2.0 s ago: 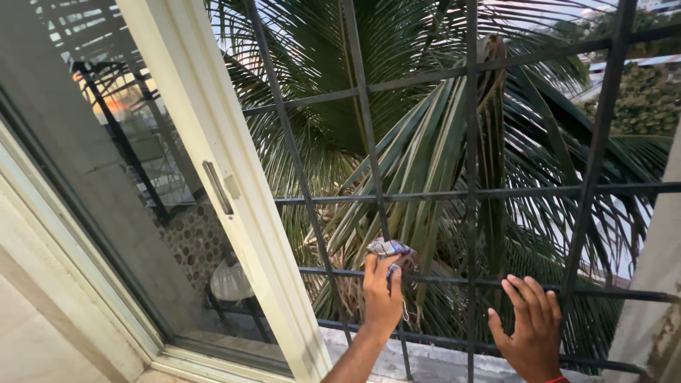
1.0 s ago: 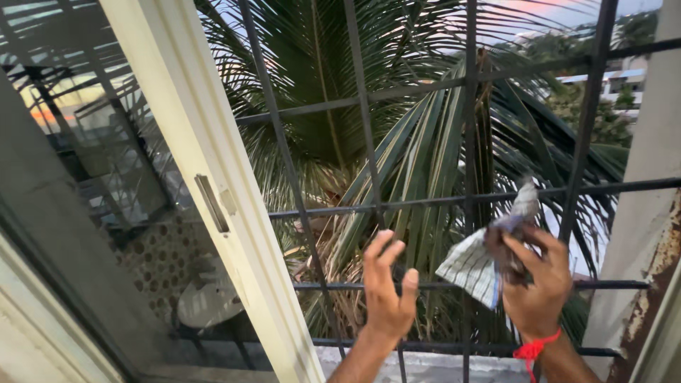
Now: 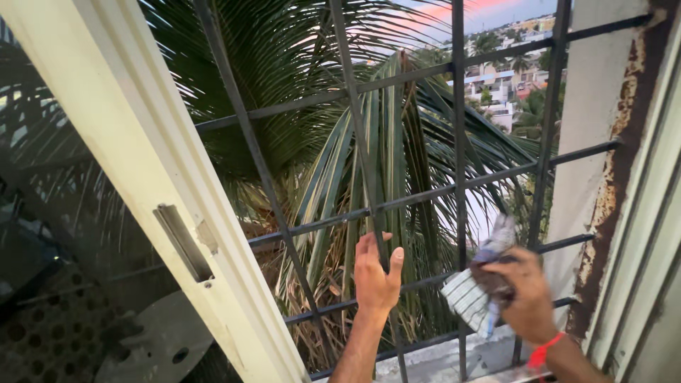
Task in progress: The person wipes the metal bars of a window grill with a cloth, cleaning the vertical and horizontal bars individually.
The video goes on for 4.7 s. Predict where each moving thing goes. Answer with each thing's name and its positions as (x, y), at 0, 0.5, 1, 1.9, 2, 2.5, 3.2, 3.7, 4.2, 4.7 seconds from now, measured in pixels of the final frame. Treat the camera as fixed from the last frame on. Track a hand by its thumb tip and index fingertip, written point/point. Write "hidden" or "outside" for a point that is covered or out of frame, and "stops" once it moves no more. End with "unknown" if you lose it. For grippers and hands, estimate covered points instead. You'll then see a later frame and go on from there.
checked cleaning cloth: (484, 279) (550, 220) (537, 229) (540, 202) (539, 205) (560, 248) (560, 250) (545, 265) (497, 269) (498, 281)
right hand: (497, 283)/(493, 259) (571, 213)/(563, 196) (531, 224)/(546, 219) (528, 206)/(553, 183) (528, 211)/(552, 190) (557, 261)/(570, 242) (567, 257)/(567, 238) (539, 275)/(552, 255) (509, 284)/(500, 256) (504, 292)/(502, 265)

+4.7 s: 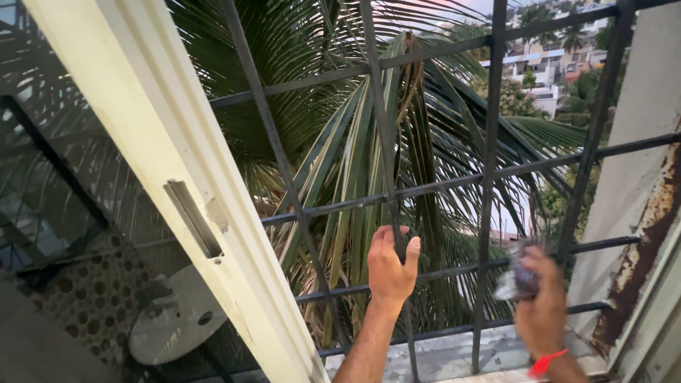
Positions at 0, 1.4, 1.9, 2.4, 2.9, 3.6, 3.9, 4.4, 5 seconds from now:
checked cleaning cloth: (518, 274) (419, 306) (467, 244) (494, 206) (476, 252) (453, 268) (390, 232) (401, 247) (471, 259)
left hand: (416, 238)/(405, 228) (411, 241)/(402, 231) (415, 244)/(406, 235) (417, 245)/(406, 235) (419, 245)/(407, 235) (381, 251)/(388, 224) (349, 246)/(371, 224) (368, 253)/(377, 228) (395, 245)/(392, 230)
right hand: (524, 286)/(524, 259) (433, 314)/(419, 283) (480, 266)/(462, 240) (497, 225)/(485, 212) (476, 272)/(470, 260) (460, 286)/(465, 270) (415, 250)/(402, 232) (421, 265)/(403, 245) (504, 280)/(485, 260)

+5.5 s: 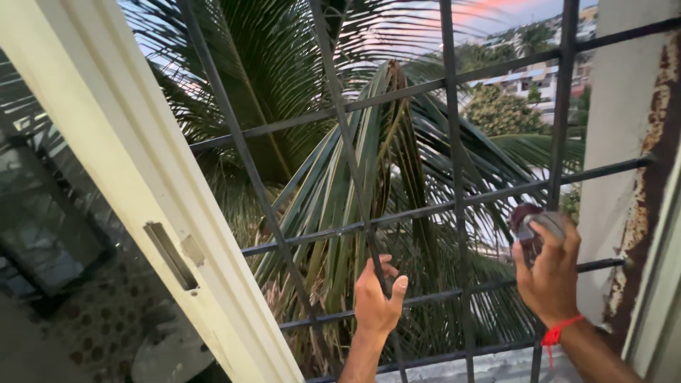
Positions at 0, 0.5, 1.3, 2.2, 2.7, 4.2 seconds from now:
checked cleaning cloth: (534, 226) (535, 239) (532, 267) (411, 344) (402, 344) (327, 275)
left hand: (406, 276)/(389, 258) (408, 277)/(387, 257) (407, 276)/(387, 261) (390, 332)/(381, 322) (366, 356)/(358, 346) (326, 282)/(305, 269)
right hand: (516, 244)/(536, 219) (524, 257)/(535, 234) (524, 282)/(531, 260) (429, 361)/(419, 311) (429, 334)/(422, 319) (503, 313)/(522, 283)

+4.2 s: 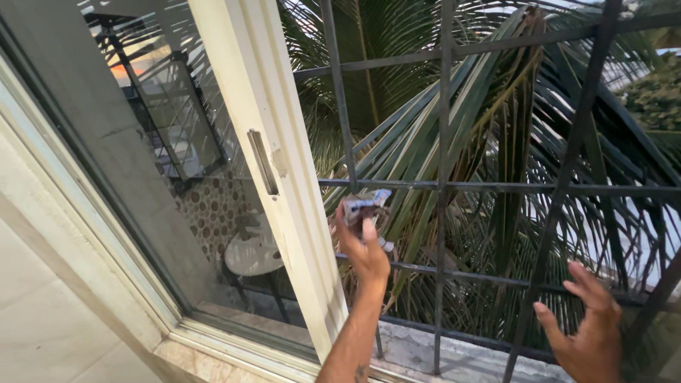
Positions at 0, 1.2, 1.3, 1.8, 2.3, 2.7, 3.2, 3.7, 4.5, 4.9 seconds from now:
checked cleaning cloth: (367, 213) (405, 275) (406, 275) (398, 259) (398, 256) (398, 256) (456, 290) (456, 267) (473, 278) (556, 288)
left hand: (364, 217)/(350, 203) (395, 289)/(393, 255) (393, 287)/(390, 256) (411, 290)/(407, 261) (409, 283)/(410, 258) (409, 285)/(411, 264) (441, 318)/(452, 298) (428, 264)/(416, 231) (432, 276)/(418, 240) (436, 275)/(420, 246)
right hand: (539, 307)/(572, 285) (520, 299)/(539, 274) (518, 298)/(535, 275) (517, 296)/(534, 277) (518, 297)/(535, 278) (516, 296)/(531, 276) (465, 325)/(480, 298) (441, 288)/(440, 261) (468, 291)/(467, 274) (560, 308)/(562, 280)

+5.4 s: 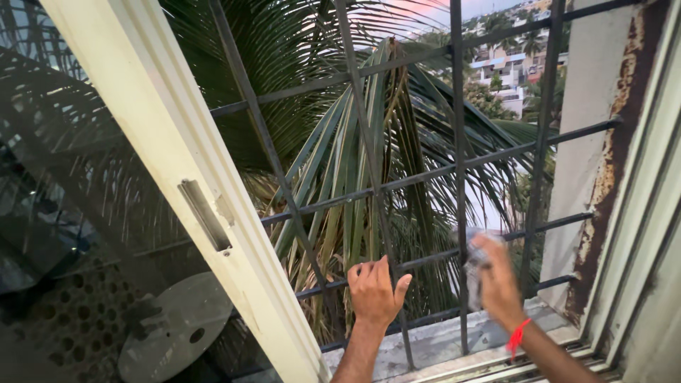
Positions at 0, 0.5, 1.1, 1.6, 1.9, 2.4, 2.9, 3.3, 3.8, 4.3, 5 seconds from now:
checked cleaning cloth: (479, 261) (494, 252) (545, 244) (556, 234) (545, 173) (539, 160) (535, 199) (539, 173) (538, 228) (467, 218) (448, 221)
left hand: (411, 275)/(385, 256) (409, 275)/(385, 258) (407, 273)/(387, 257) (404, 271)/(385, 258) (401, 271)/(384, 259) (401, 270)/(384, 258) (400, 271)/(384, 260) (400, 270)/(385, 258) (400, 270)/(385, 258) (392, 239)/(372, 217) (386, 237)/(376, 228)
right hand: (489, 267)/(480, 239) (507, 267)/(505, 244) (559, 238)/(554, 219) (564, 234)/(559, 220) (536, 193)/(533, 178) (525, 187)/(529, 164) (520, 213)/(527, 202) (528, 187)/(532, 184) (526, 234)/(534, 226) (461, 228)/(466, 214) (449, 243)/(446, 233)

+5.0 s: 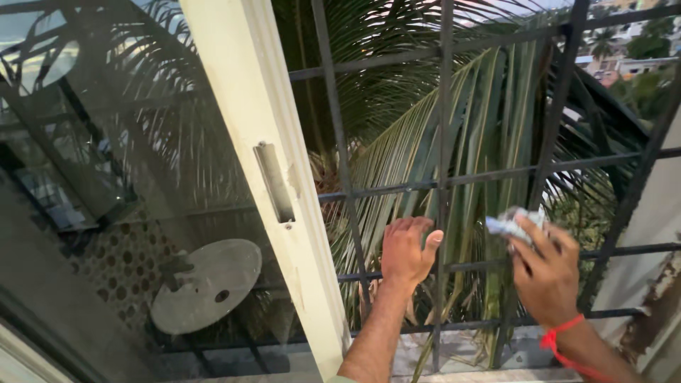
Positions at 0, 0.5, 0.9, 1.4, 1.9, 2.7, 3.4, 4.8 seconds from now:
checked cleaning cloth: (514, 226) (516, 194) (505, 266) (453, 252) (464, 262) (438, 236) (446, 269) (647, 240)
left hand: (442, 233)/(429, 222) (439, 230)/(429, 226) (441, 233)/(431, 228) (440, 232)/(429, 230) (431, 230)/(423, 222) (420, 243)/(402, 206) (416, 215)/(414, 222) (428, 232)/(420, 224)
right hand: (512, 249)/(510, 238) (521, 218)/(514, 202) (516, 290)/(506, 277) (456, 278)/(452, 249) (488, 271)/(476, 252) (436, 244)/(436, 222) (453, 287)/(444, 274) (662, 248)/(675, 247)

